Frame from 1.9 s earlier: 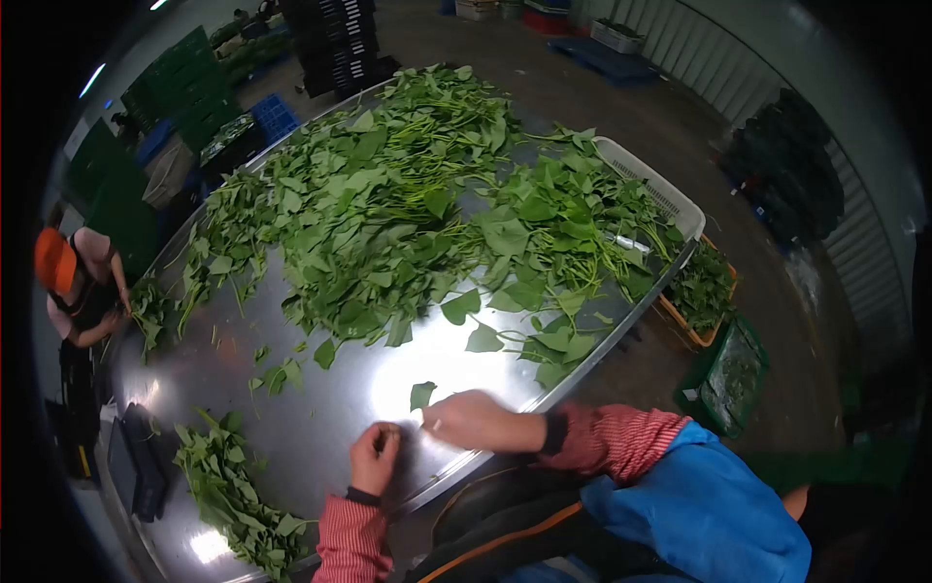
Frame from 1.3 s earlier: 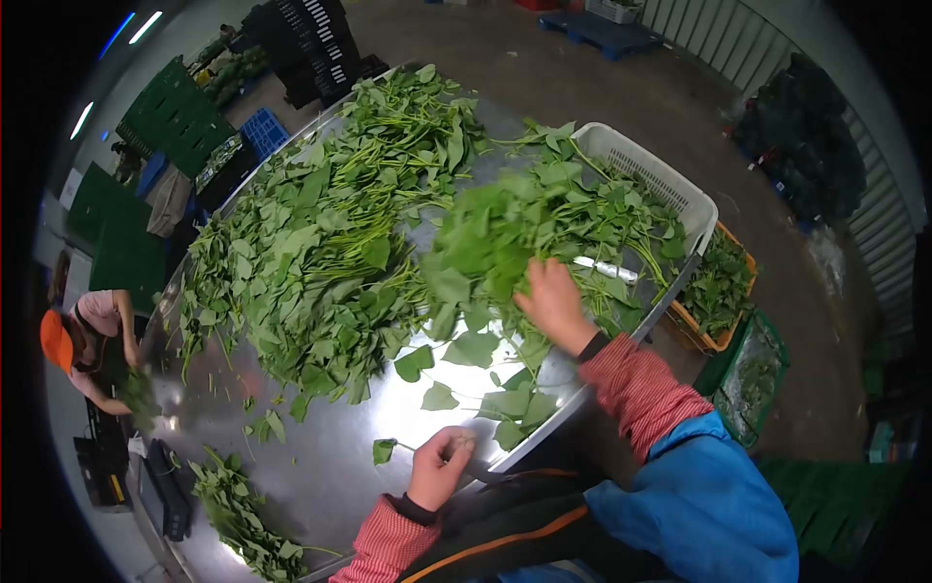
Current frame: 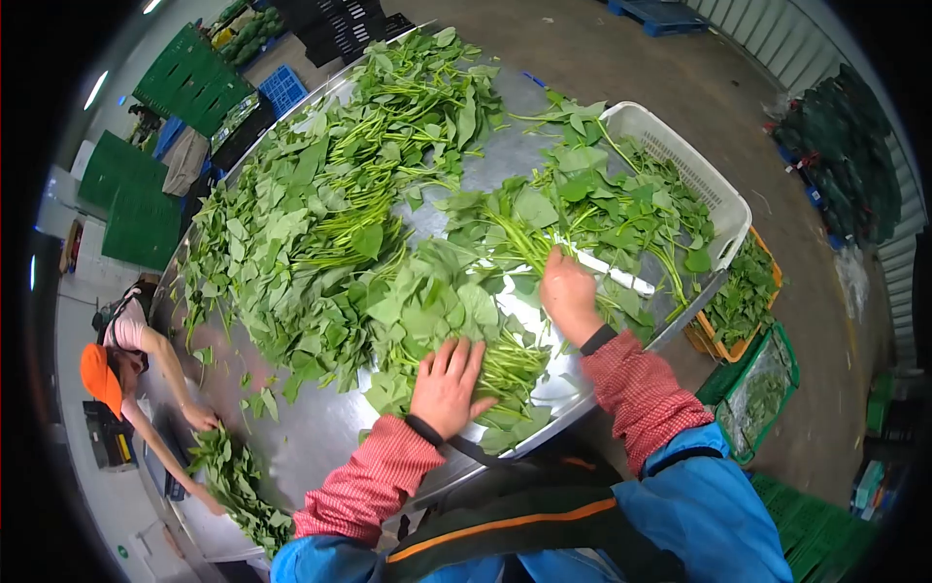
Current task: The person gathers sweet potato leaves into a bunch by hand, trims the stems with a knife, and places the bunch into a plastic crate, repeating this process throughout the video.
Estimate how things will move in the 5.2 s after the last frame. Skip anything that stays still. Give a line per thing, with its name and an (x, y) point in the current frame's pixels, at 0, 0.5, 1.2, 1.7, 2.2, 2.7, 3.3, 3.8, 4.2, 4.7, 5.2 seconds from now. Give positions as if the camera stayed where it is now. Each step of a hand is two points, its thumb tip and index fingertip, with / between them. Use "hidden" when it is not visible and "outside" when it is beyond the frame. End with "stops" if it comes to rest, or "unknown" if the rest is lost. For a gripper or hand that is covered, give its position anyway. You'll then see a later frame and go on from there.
white-handled knife: (607, 270) (607, 270) (607, 270) (599, 264) (613, 236) (566, 285) (539, 285) (640, 271) (632, 280) stops
large bundle of sweet potato leaves: (444, 335) (446, 336) (447, 345) (451, 335) (447, 313) (451, 267) (451, 277) (458, 278) (454, 306) (425, 329) (427, 337)
left hand: (492, 401)/(480, 343) (484, 401)/(518, 330) (485, 418)/(496, 359) (485, 418)/(497, 338) (480, 377)/(498, 312) (513, 306)/(486, 251) (509, 300)/(482, 262) (528, 303)/(513, 251) (488, 378)/(492, 379) (365, 411)/(360, 385) (311, 451)/(299, 444)
right hand: (548, 276)/(559, 251) (516, 343)/(510, 323) (526, 321)/(536, 314) (628, 282)/(628, 278) (641, 281)/(650, 262) (576, 310)/(576, 301) (534, 298)/(543, 293) (637, 282)/(652, 277) (467, 268)/(487, 233) (455, 352)/(454, 323) (470, 322)/(474, 306)

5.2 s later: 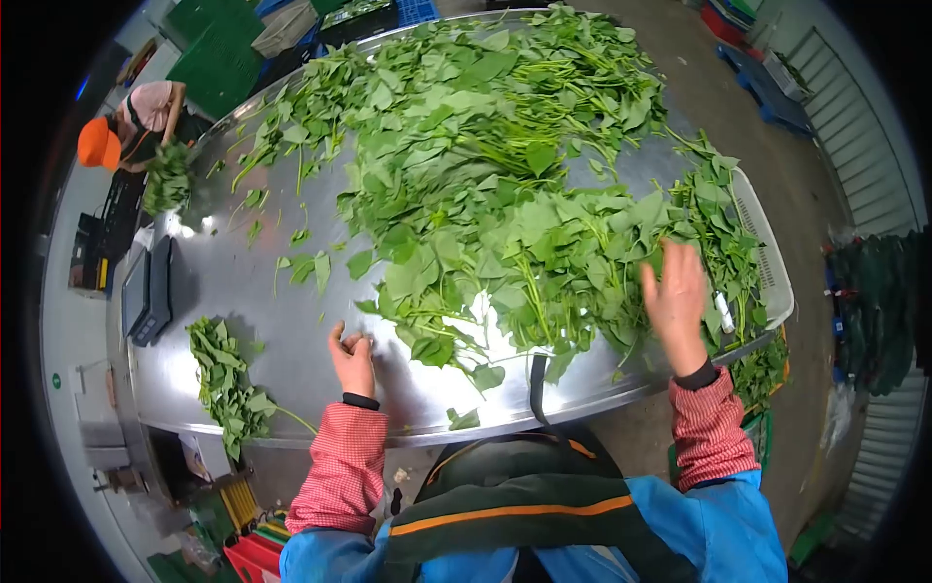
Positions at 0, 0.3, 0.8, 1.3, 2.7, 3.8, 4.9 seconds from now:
small bunch of sweet potato stems: hidden hidden hidden (404, 295) (306, 359) (325, 333) (309, 336)
left hand: (362, 337)/(346, 325) (406, 356)/(410, 359) (388, 343)/(402, 348) (389, 350)/(403, 353) (323, 365)/(335, 369) (336, 355)/(341, 347) (328, 356)/(328, 347)
right hand: (647, 265)/(658, 253) (463, 326)/(468, 322) (466, 360)/(472, 364) (431, 320)/(436, 326) (429, 363)/(436, 360) (371, 372)/(380, 367) (364, 395)/(382, 380)

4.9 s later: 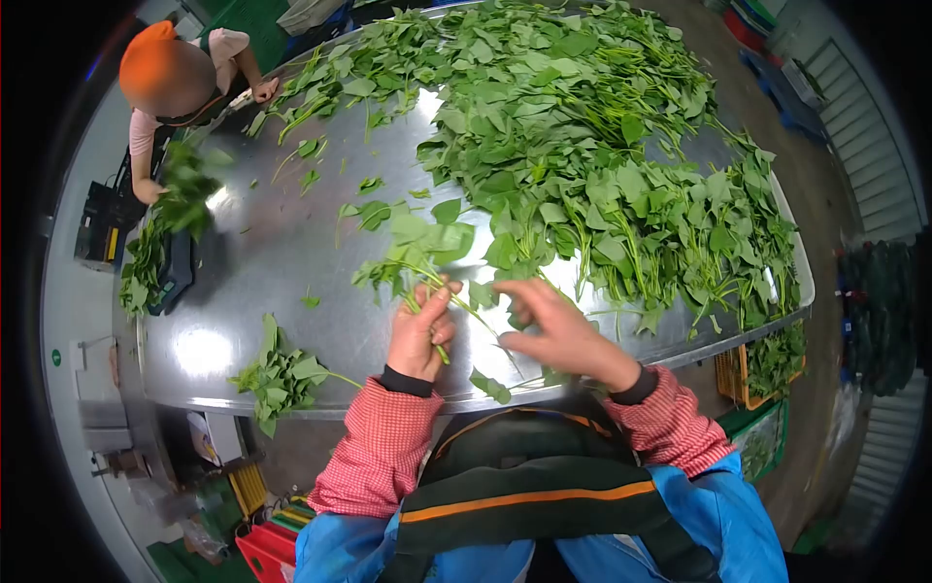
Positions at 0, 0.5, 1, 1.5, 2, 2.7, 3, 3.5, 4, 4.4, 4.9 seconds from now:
small bunch of sweet potato stems: (419, 270) (415, 279) (442, 294) (468, 251) (458, 272) (417, 273) (372, 277) (422, 269) (398, 251) (360, 257) (452, 269)
left hand: (444, 292)/(441, 284) (426, 294)/(429, 288) (445, 306)/(455, 318) (492, 291)/(497, 295) (479, 312)/(475, 319) (420, 299)/(424, 316) (397, 292)/(408, 307) (462, 297)/(448, 296) (432, 289)/(420, 286) (397, 278)/(394, 283) (477, 300)/(480, 303)
right hand: (504, 329)/(518, 315) (504, 346)/(508, 355) (555, 272)/(565, 272) (511, 311)/(523, 301) (497, 302)/(506, 306) (541, 317)/(542, 321) (544, 309)/(544, 298) (510, 340)/(508, 338) (487, 308)/(491, 320) (517, 358)/(534, 352) (565, 296)/(564, 307)

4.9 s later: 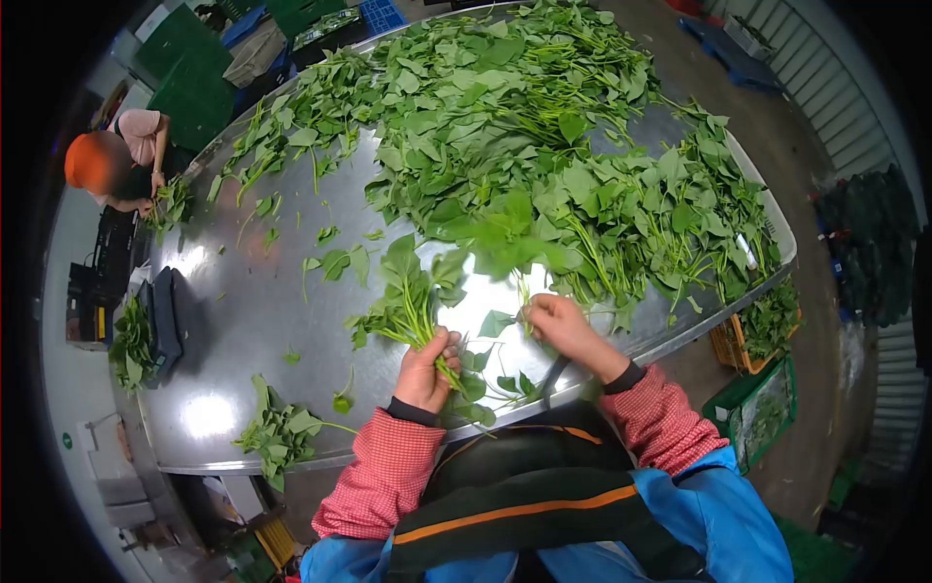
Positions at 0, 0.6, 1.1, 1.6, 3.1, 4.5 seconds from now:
small bunch of sweet potato stems: (411, 309) (424, 307) (428, 300) (390, 298) (423, 284) (422, 298)
left hand: (440, 334)/(443, 336) (471, 327)/(462, 326) (471, 321)/(460, 322) (435, 316)/(431, 312) (467, 309)/(457, 309) (448, 320)/(452, 330)
right hand: (525, 314)/(527, 325) (502, 335)/(505, 345) (499, 332)/(499, 347) (520, 361)/(529, 356) (536, 335)/(549, 336) (666, 251)/(671, 241)

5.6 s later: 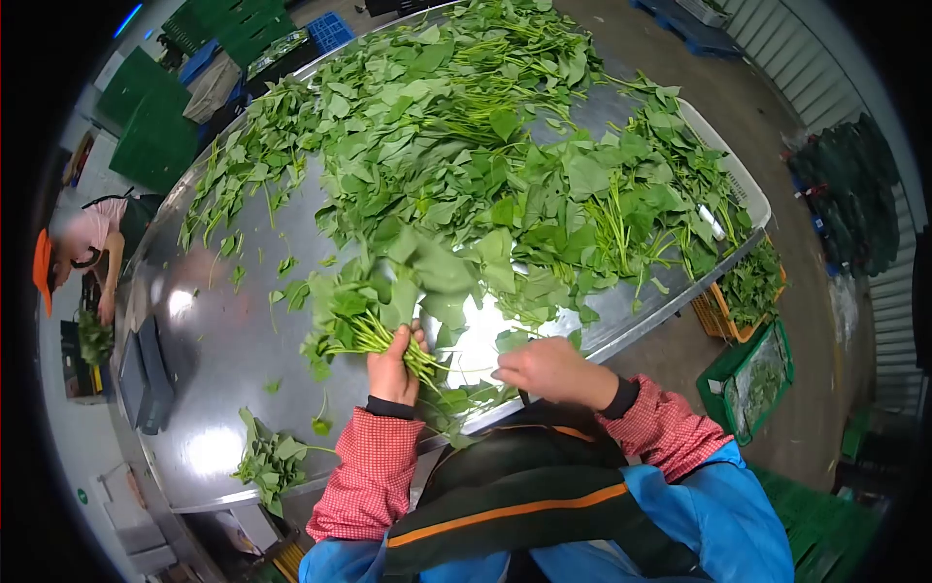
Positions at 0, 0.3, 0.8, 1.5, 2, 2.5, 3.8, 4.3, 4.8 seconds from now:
small bunch of sweet potato stems: (368, 318) (394, 316) (371, 335) (355, 323) (370, 315) (346, 330) (403, 302) (394, 297) (372, 311)
left hand: (406, 329)/(407, 322) (432, 323)/(423, 321) (410, 348)/(415, 346) (407, 341)/(407, 345) (410, 327)/(407, 328) (389, 347)/(389, 340) (456, 313)/(447, 316) (454, 310)/(444, 312) (424, 309)/(412, 312)
right hand: (497, 380)/(517, 373) (471, 373)/(490, 369) (510, 325)/(525, 322) (507, 314)/(509, 307) (464, 400)/(464, 390) (472, 319)/(466, 331) (583, 257)/(578, 270) (542, 277)/(534, 273) (522, 280)/(530, 290)

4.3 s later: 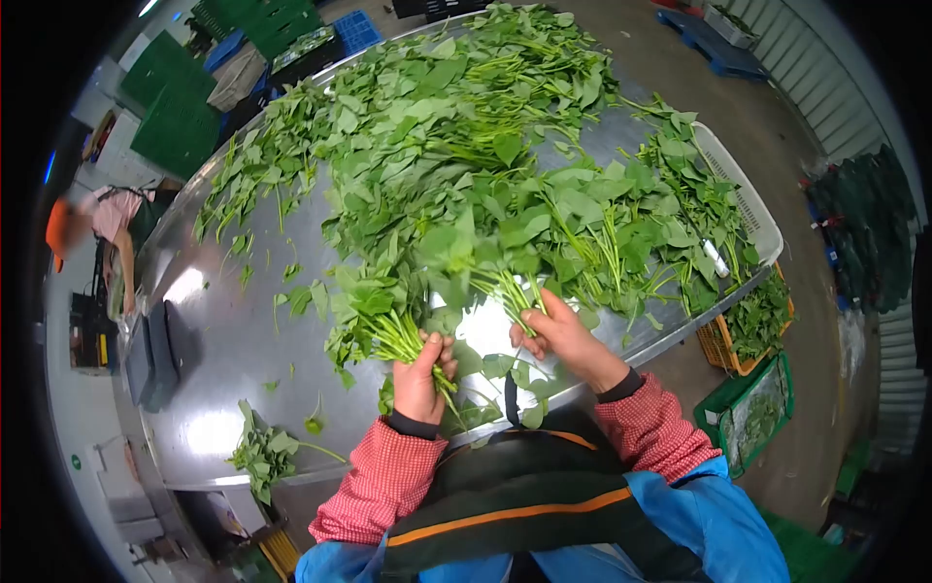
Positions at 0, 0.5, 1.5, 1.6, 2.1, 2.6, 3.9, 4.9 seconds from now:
small bunch of sweet potato stems: (382, 321) (363, 330) (362, 346) (364, 343) (350, 343) (401, 334) (384, 308) (438, 318)
left hand: (437, 338)/(428, 338) (411, 333)/(400, 334) (406, 365)/(404, 357) (410, 365)/(408, 356) (385, 357)/(383, 353) (429, 353)/(442, 352) (429, 333)/(431, 329) (464, 350)/(475, 346)
right hand: (525, 312)/(519, 307) (508, 312)/(516, 321) (441, 359)/(446, 363) (439, 360)/(444, 379) (477, 387)/(491, 382) (572, 291)/(578, 290) (463, 342)/(473, 351) (582, 235)/(594, 238)

